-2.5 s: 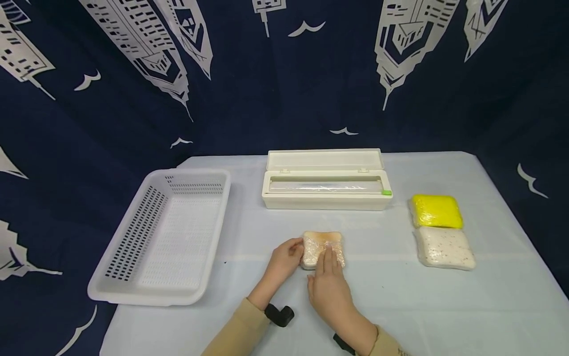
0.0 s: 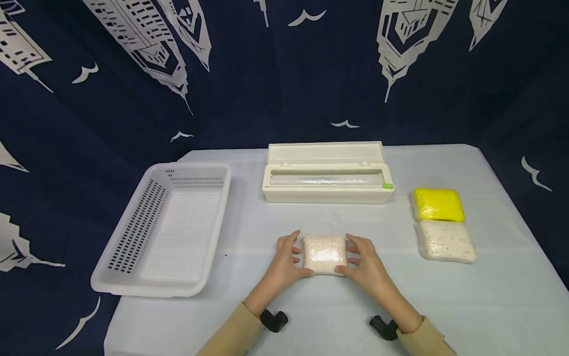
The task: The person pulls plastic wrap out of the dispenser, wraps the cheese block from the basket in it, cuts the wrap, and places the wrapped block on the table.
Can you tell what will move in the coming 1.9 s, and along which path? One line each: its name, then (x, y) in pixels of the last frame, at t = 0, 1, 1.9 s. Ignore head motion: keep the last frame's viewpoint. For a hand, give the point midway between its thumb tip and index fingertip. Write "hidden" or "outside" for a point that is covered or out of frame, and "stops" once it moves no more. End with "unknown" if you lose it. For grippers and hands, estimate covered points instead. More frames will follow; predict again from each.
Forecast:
plastic-wrapped pinkish-white cheese block: (325, 254) (344, 254) (464, 281)
left hand: (314, 254) (327, 252) (319, 249)
right hand: (348, 253) (362, 253) (483, 280)

